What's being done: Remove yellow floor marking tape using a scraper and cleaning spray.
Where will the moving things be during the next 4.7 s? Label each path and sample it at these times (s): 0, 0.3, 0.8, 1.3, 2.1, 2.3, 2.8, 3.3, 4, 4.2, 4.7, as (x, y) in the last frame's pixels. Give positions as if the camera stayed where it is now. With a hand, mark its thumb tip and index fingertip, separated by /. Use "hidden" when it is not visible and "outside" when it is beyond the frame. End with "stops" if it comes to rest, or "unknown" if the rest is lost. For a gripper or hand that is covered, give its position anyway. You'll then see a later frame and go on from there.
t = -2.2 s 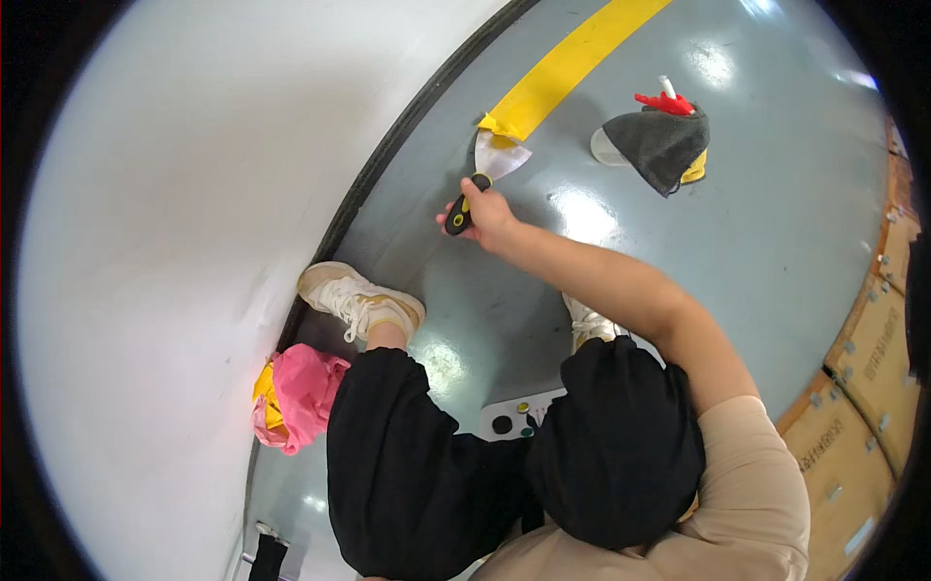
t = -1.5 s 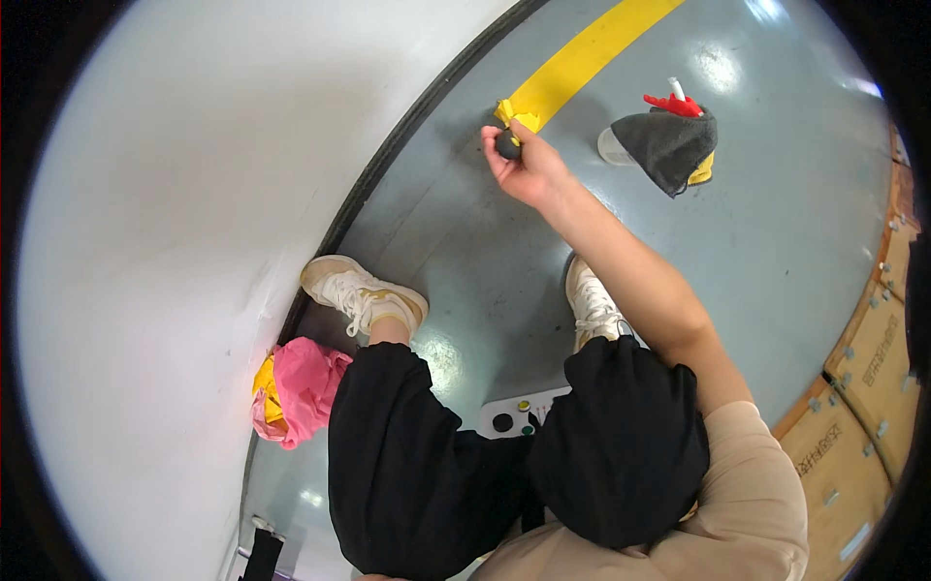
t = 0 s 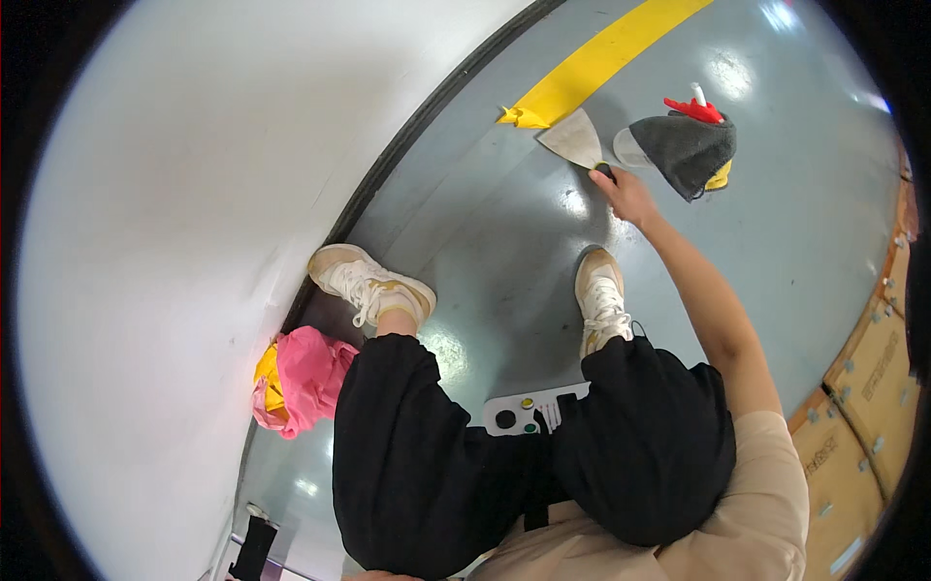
metal scraper with black and yellow handle: (589, 157) (572, 144) (557, 173) (562, 179) (484, 194) (488, 194) (545, 116) (500, 205) (510, 160) (510, 154) (549, 124)
right hand: (590, 170)/(603, 180) (572, 155)/(590, 169) (554, 183)/(566, 205) (551, 193)/(548, 205) (468, 193)/(464, 209) (468, 199)/(465, 216) (547, 99)/(532, 103) (483, 215)/(479, 232) (495, 166)/(489, 180) (502, 151)/(490, 167) (550, 107)/(532, 114)

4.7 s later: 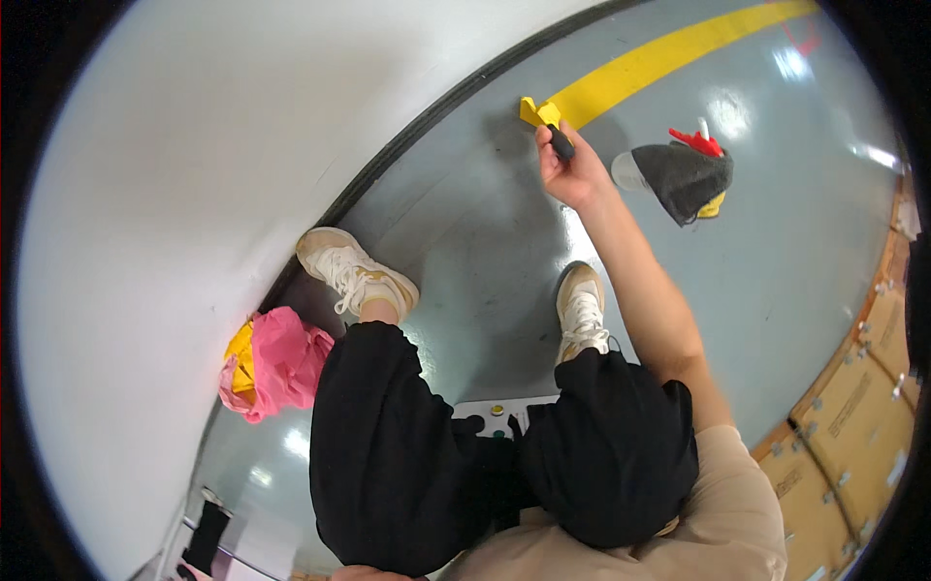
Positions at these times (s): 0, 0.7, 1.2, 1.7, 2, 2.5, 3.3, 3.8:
metal scraper with black and yellow handle: (557, 138) (520, 162) (592, 190) (598, 174) (610, 180) (629, 160) (592, 157) (590, 158)
spray bottle with red trigger, draped in a grey and yellow cloth: (676, 174) (676, 174) (676, 174) (676, 174) (681, 173) (699, 157) stops
left hand: outside outside outside outside outside (414, 577)/outside (416, 562)/outside (420, 563)/outside
right hand: (561, 122)/(542, 126) (518, 159)/(504, 172) (597, 199)/(585, 212) (602, 179)/(601, 200) (608, 188)/(612, 204) (628, 167)/(626, 182) (601, 164)/(607, 182) (594, 164)/(604, 182)

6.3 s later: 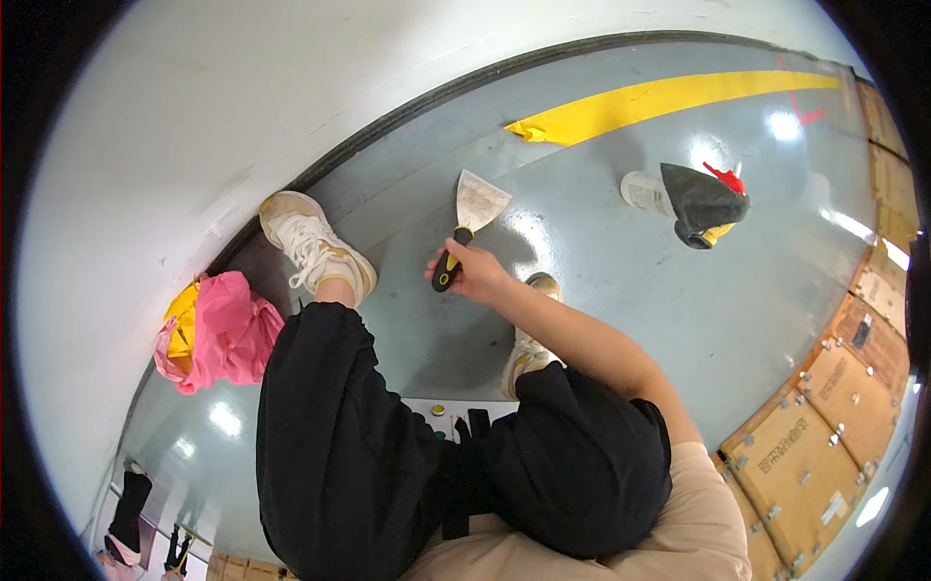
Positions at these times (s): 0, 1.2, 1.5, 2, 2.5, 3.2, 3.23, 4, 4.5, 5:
metal scraper with black and yellow handle: (467, 227) (498, 205) (526, 165) (558, 232) (742, 287) (665, 156) (633, 135) (502, 145) (493, 134) (486, 117)
right hand: (458, 227)/(448, 241) (489, 207)/(481, 220) (515, 166)/(501, 177) (552, 247)/(551, 255) (730, 329)/(698, 331) (656, 508)/(700, 461) (648, 509)/(688, 466) (646, 521)/(659, 476) (649, 519)/(662, 471) (656, 512)/(665, 463)

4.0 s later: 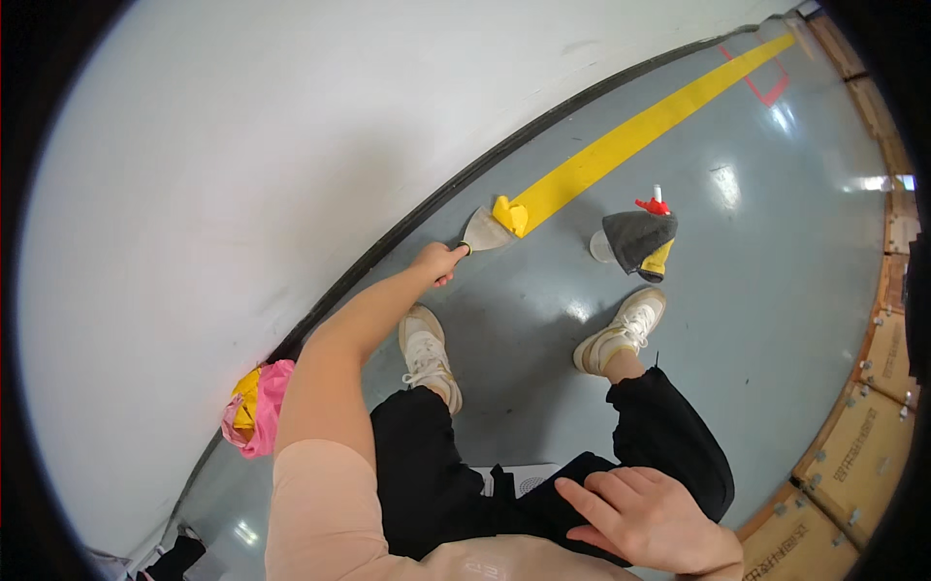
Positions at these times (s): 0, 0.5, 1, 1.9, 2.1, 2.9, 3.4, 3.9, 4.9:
metal scraper with black and yellow handle: (473, 243) (464, 235) (454, 223) (469, 244) (470, 242) (508, 245) (476, 242) (478, 242) (483, 232)
left hand: (465, 248)/(450, 268) (459, 243)/(443, 263) (451, 230)/(432, 251) (466, 249)/(441, 266) (466, 248)/(442, 264) (502, 255)/(478, 260) (471, 251)/(449, 266) (470, 252)/(452, 269) (482, 241)/(461, 255)
right hand: (582, 531)/(574, 484) (578, 527)/(565, 476) (585, 521)/(571, 469) (579, 528)/(559, 474) (572, 534)/(549, 482) (565, 531)/(544, 478) (566, 533)/(545, 482) (565, 534)/(543, 480) (557, 533)/(538, 482)

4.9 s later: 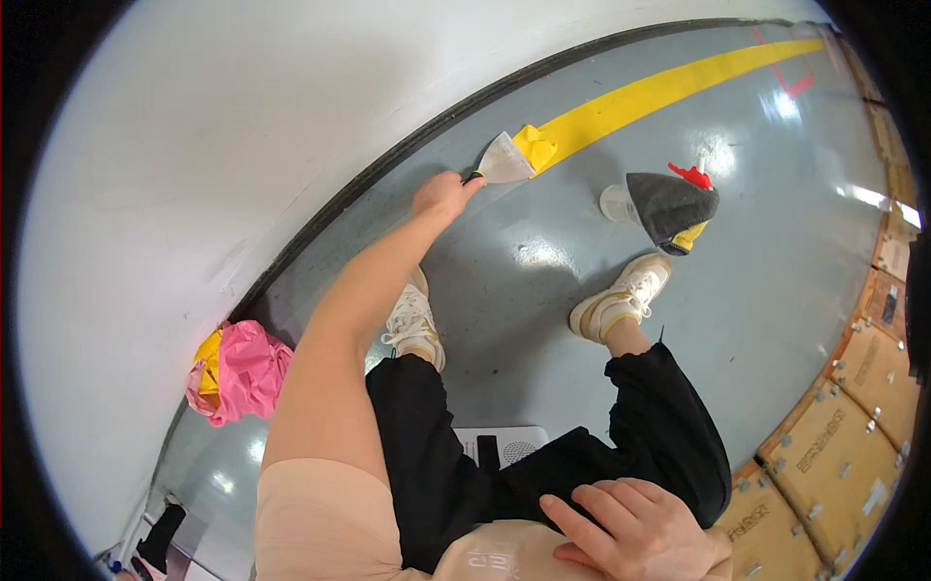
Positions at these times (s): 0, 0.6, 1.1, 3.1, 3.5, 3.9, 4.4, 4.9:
metal scraper with black and yellow handle: (484, 171) (476, 179) (477, 196) (455, 179) (519, 185) (474, 183) (512, 216) (554, 227)
left hand: (483, 182)/(457, 195) (474, 189)/(445, 202) (474, 205)/(444, 221) (453, 188)/(429, 197) (510, 195)/(481, 196) (468, 191)/(448, 211) (513, 222)/(511, 242) (500, 139)/(498, 133)
right hand: (578, 551)/(565, 502) (583, 553)/(571, 504) (580, 551)/(567, 500) (586, 546)/(575, 497) (586, 546)/(577, 497) (587, 548)/(579, 503) (580, 281)/(576, 276) (561, 240)/(559, 248)

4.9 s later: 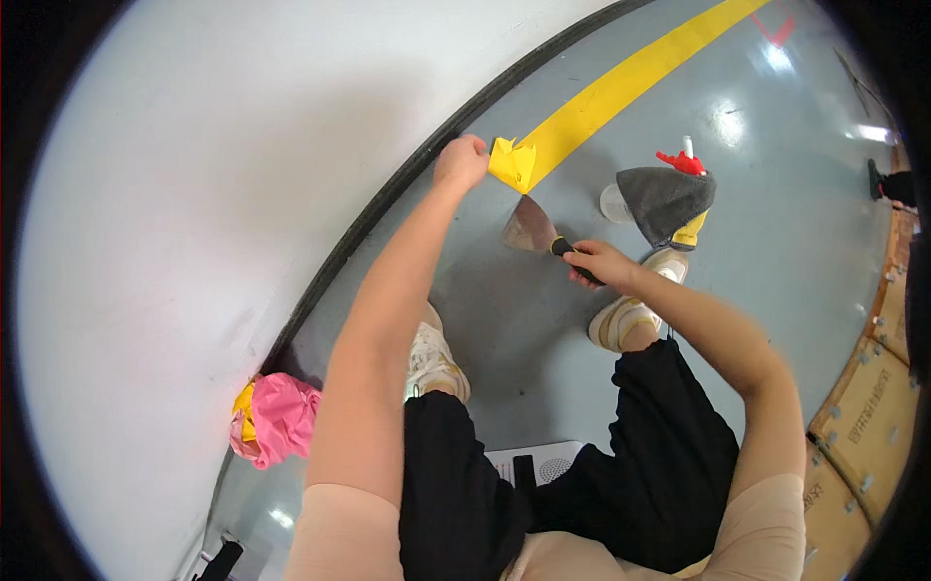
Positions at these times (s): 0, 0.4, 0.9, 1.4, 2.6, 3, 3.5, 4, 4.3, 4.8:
metal scraper with black and yellow handle: (554, 243) (568, 231) (570, 218) (572, 214) (545, 185) (570, 239) (556, 226) (543, 223) (544, 235) (549, 229)
yellow floor marking tape: (516, 163) (521, 177) (501, 189) (498, 192) (498, 193) (501, 190) (498, 186) (504, 171) (511, 172) (503, 177)
left hand: (485, 162)/(482, 155) (495, 170)/(495, 158) (482, 182)/(477, 181) (466, 194)/(461, 194) (476, 201)/(473, 201) (471, 201)/(472, 200) (474, 199)/(474, 200) (482, 202)/(482, 202) (488, 197)/(488, 198) (480, 203)/(479, 203)
right hand: (563, 254)/(563, 262) (578, 243)/(574, 253) (579, 228)/(577, 239) (576, 228)/(577, 232) (554, 208)/(566, 198) (574, 253)/(574, 256) (559, 237)/(563, 248) (547, 236)/(545, 251) (543, 248)/(540, 264) (554, 238)/(552, 255)

